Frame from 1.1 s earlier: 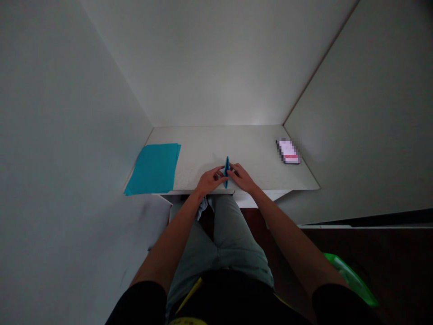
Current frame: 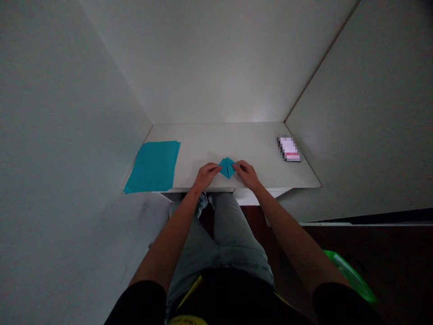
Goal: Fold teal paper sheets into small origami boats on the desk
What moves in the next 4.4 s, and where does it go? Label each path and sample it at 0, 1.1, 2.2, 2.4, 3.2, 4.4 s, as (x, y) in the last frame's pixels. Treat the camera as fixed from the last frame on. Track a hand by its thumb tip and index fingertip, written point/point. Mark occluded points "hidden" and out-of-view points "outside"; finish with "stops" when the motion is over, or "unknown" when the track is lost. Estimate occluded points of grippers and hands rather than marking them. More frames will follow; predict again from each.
teal origami paper boat: (227, 168) (226, 161) (221, 166) (220, 169) (269, 128) (269, 128)
left hand: (222, 167)/(222, 169) (214, 160)/(210, 162) (206, 157)/(207, 164) (206, 158)/(209, 160) (214, 162)/(213, 162) (162, 181)/(163, 182)
right hand: (233, 165)/(233, 169) (239, 160)/(241, 164) (234, 171)/(234, 166) (236, 179)/(234, 178) (256, 140)/(258, 131) (244, 163)/(243, 163)

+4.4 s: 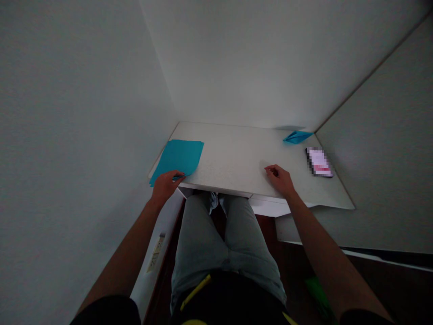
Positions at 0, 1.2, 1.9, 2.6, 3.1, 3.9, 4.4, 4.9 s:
teal origami paper sheet: (179, 160) (228, 157) (250, 186) (260, 166) (254, 171) (245, 177) (247, 175) (251, 178)
left hand: (184, 176)/(184, 176) (248, 182)/(249, 183) (222, 225)/(230, 187) (242, 158)/(240, 153) (233, 168)/(233, 166) (231, 166)/(229, 159) (235, 171)/(228, 156) (243, 184)/(246, 174)
right hand: (266, 170)/(265, 170) (257, 182)/(261, 163) (268, 194)/(260, 187) (280, 163)/(275, 156) (273, 170)/(271, 169) (263, 175)/(268, 162) (262, 173)/(265, 163) (257, 174)/(260, 166)

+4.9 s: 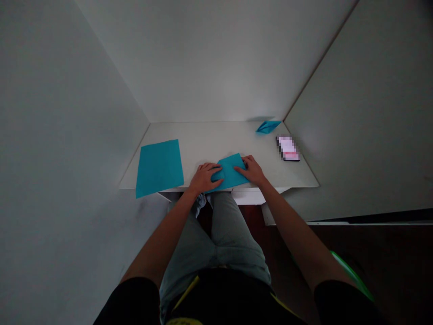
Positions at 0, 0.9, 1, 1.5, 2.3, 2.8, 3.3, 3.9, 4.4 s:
teal origami paper sheet: (228, 172) (226, 175) (226, 175) (227, 175) (228, 174) (228, 177) (228, 174) (230, 183) (230, 182)
left hand: (222, 179)/(224, 169) (224, 182)/(224, 171) (225, 182)/(223, 173) (221, 184)/(221, 181) (219, 181)/(223, 177) (215, 183)/(217, 182) (212, 169)/(208, 160) (209, 189)/(215, 181) (214, 180)/(213, 169)
right hand: (234, 167)/(237, 160) (228, 176)/(228, 170) (229, 184)/(227, 172) (232, 187)/(231, 176) (237, 176)/(233, 174) (245, 184)/(239, 183) (243, 167)/(244, 155) (250, 188)/(242, 180) (245, 177)/(243, 168)

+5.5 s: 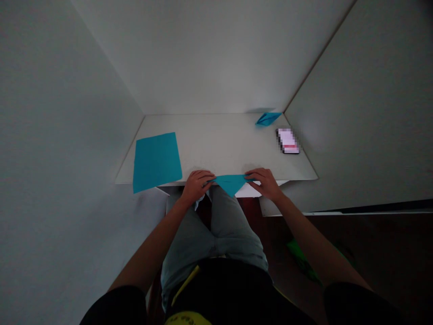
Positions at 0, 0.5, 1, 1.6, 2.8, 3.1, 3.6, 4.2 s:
teal origami paper sheet: (231, 183) (227, 152) (224, 154) (225, 154) (228, 157) (228, 158) (224, 161) (225, 163)
left hand: (213, 181)/(216, 178) (214, 158)/(212, 156) (212, 158)/(210, 154) (212, 157)/(211, 156) (216, 162)/(213, 164) (214, 160)/(212, 163) (218, 170)/(214, 149) (217, 165)/(218, 162)
right hand: (248, 181)/(245, 179) (245, 154)/(245, 153) (238, 162)/(239, 157) (240, 159)/(241, 154) (237, 161)/(240, 154) (237, 161)/(241, 153) (233, 166)/(232, 156) (234, 165)/(233, 164)

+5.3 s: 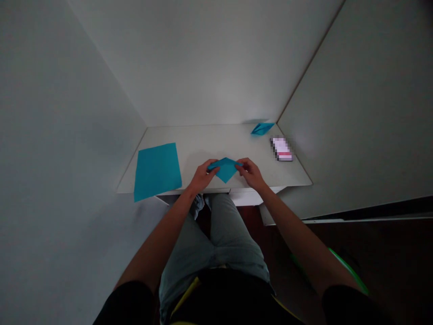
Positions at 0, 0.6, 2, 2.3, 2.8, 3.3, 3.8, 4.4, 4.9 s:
left hand: (219, 168)/(220, 162) (223, 167)/(219, 158) (230, 177)/(227, 163) (228, 176)/(227, 162) (227, 175)/(227, 162) (228, 174)/(227, 164) (221, 171)/(223, 158) (225, 169)/(219, 161) (219, 162)/(219, 165)
right hand: (236, 166)/(235, 164) (229, 166)/(231, 158) (228, 165)/(228, 152) (228, 166)/(229, 151) (229, 166)/(229, 151) (226, 168)/(226, 156) (229, 168)/(227, 156) (229, 166)/(231, 158) (234, 161)/(235, 163)

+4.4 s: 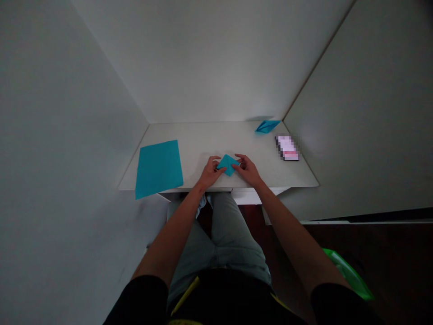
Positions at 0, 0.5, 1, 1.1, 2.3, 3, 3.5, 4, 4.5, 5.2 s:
teal origami paper sheet: (229, 164) (230, 163) (229, 158) (227, 160) (233, 169) (270, 132) (269, 136) stops
teal origami paper sheet: (159, 168) (159, 168) (159, 168) (159, 168) (159, 168) (159, 168) (158, 167) (212, 172) (229, 140) (224, 174)
left hand: (227, 168)/(222, 160) (222, 161)/(222, 163) (219, 160)/(214, 159) (222, 163)/(216, 160) (211, 156)/(217, 159) (216, 158)/(220, 161) (178, 192)/(170, 175) (211, 193)/(221, 189) (203, 159)/(199, 145) (201, 162)/(205, 162)
right hand: (232, 165)/(234, 157) (237, 159)/(239, 162) (241, 156)/(245, 158) (239, 158)/(244, 158) (248, 182)/(243, 182) (265, 151)/(266, 139) (254, 164)/(253, 159) (230, 190)/(222, 175) (239, 152)/(239, 141) (246, 161)/(242, 162)

